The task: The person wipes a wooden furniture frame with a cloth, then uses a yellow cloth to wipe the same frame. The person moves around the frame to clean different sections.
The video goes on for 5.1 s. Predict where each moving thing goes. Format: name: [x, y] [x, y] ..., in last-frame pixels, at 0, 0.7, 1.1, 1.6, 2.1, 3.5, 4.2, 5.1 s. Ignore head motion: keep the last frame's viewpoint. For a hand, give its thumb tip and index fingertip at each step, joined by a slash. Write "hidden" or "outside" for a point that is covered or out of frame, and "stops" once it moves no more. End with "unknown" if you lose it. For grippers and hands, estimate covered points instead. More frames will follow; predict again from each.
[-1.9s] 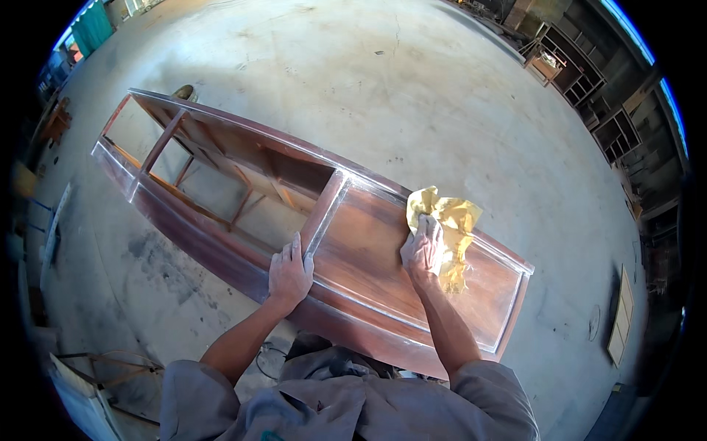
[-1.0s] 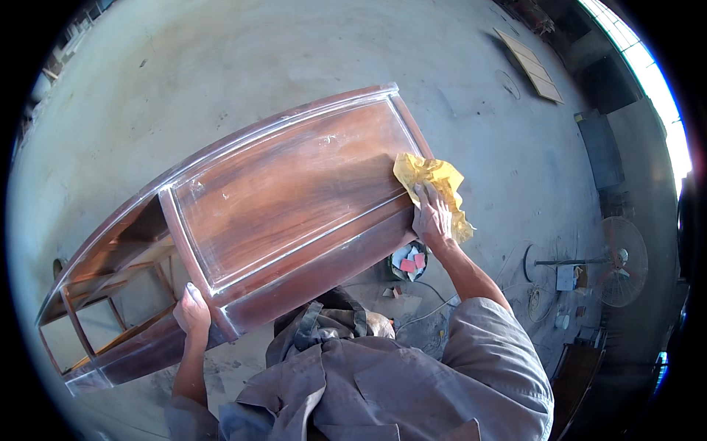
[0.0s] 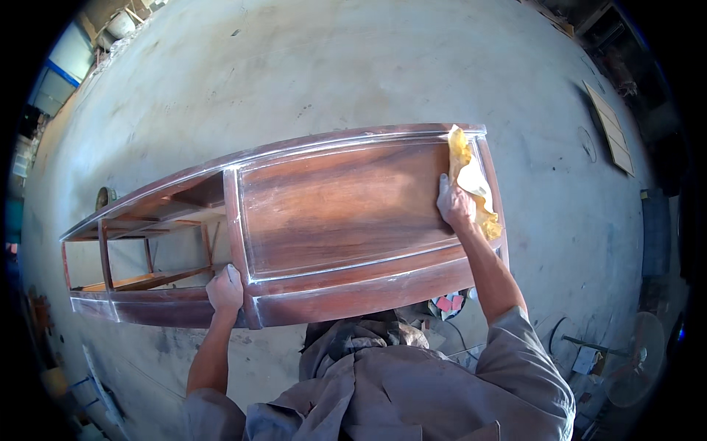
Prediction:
crumpled yellow cloth: [471, 182] [505, 230] [425, 281] [318, 310] [518, 251] [347, 133] [363, 152] [76, 253]
left hand: [233, 267]/[234, 276] [236, 266]/[236, 276] [232, 275]/[234, 283] [253, 270]/[248, 273] [237, 261]/[237, 272] [276, 408]/[270, 378] [139, 363]/[131, 356] [82, 303]/[78, 298]
right hand: [430, 181]/[439, 180] [468, 219]/[482, 214] [400, 293]/[403, 285] [302, 333]/[294, 307] [493, 240]/[511, 230] [359, 164]/[355, 151] [339, 168]/[345, 162] [84, 272]/[80, 269]

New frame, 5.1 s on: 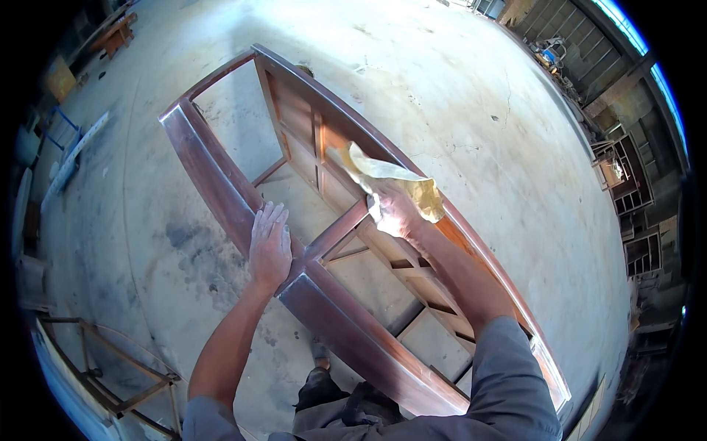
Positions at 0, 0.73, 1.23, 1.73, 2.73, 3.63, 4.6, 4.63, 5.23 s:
crumpled yellow cloth: [395, 183] [368, 293] [469, 373] [531, 389] [493, 438] [459, 428] outside outside outside
left hand: [285, 231]/[286, 211] [293, 229]/[302, 216] [421, 301]/[434, 284] unknown
right hand: [365, 216]/[352, 192] [345, 331]/[347, 299] [438, 393]/[457, 371] [509, 396]/[519, 382] outside/[486, 438] outside/[438, 428] outside outside outside

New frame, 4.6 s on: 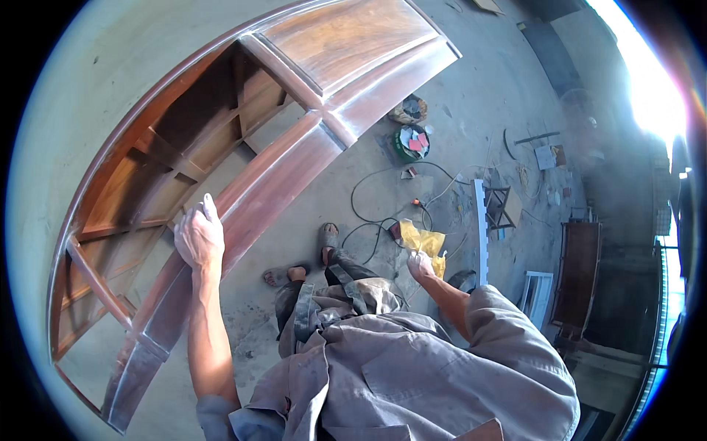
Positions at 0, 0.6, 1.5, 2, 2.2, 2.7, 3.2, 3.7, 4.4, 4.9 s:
crumpled yellow cloth: [423, 244] [431, 287] [435, 273] [443, 275] [450, 267] [458, 257] [481, 277] [474, 307] [481, 285] [492, 261]
left hand: [208, 200]/[204, 213] [236, 181]/[219, 197] [332, 115]/[302, 131] [343, 110]/[313, 128] [334, 110]/[305, 129] [348, 103]/[334, 91] [427, 102]/[424, 84] [417, 112]/[415, 95] [430, 99]/[430, 82] [431, 105]/[431, 87]
right hand: [405, 266]/[409, 264] [428, 298]/[428, 302] [427, 275]/[421, 281] [433, 280]/[430, 284] [444, 272]/[440, 277] [453, 263]/[450, 268] [478, 281]/[475, 286] [467, 309]/[466, 311] [481, 288]/[478, 294] [490, 264]/[485, 269]

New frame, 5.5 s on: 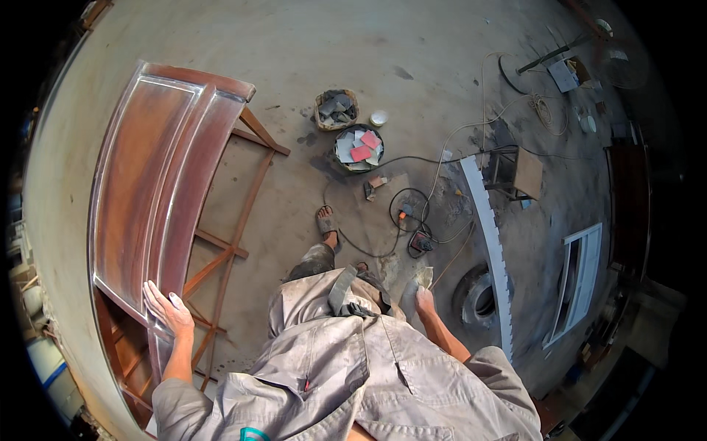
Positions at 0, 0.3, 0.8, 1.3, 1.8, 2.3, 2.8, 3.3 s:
crumpled yellow cloth: [423, 277] [416, 262] [443, 208] [472, 207] [436, 191] [197, 326] [162, 375] [167, 390]
left hand: [169, 293]/[148, 281] [164, 290]/[143, 277] [145, 266]/[134, 269] [152, 282]/[142, 285] [158, 310]/[149, 317] [157, 348]/[147, 353] [160, 406]/[161, 404] [162, 410]/[166, 407]
right hand: [417, 288]/[416, 295] [410, 276]/[411, 281] [446, 217]/[445, 229] [473, 224]/[474, 222] [414, 195]/[412, 189] [172, 328]/[180, 305] [161, 379]/[155, 375] [157, 395]/[160, 385]

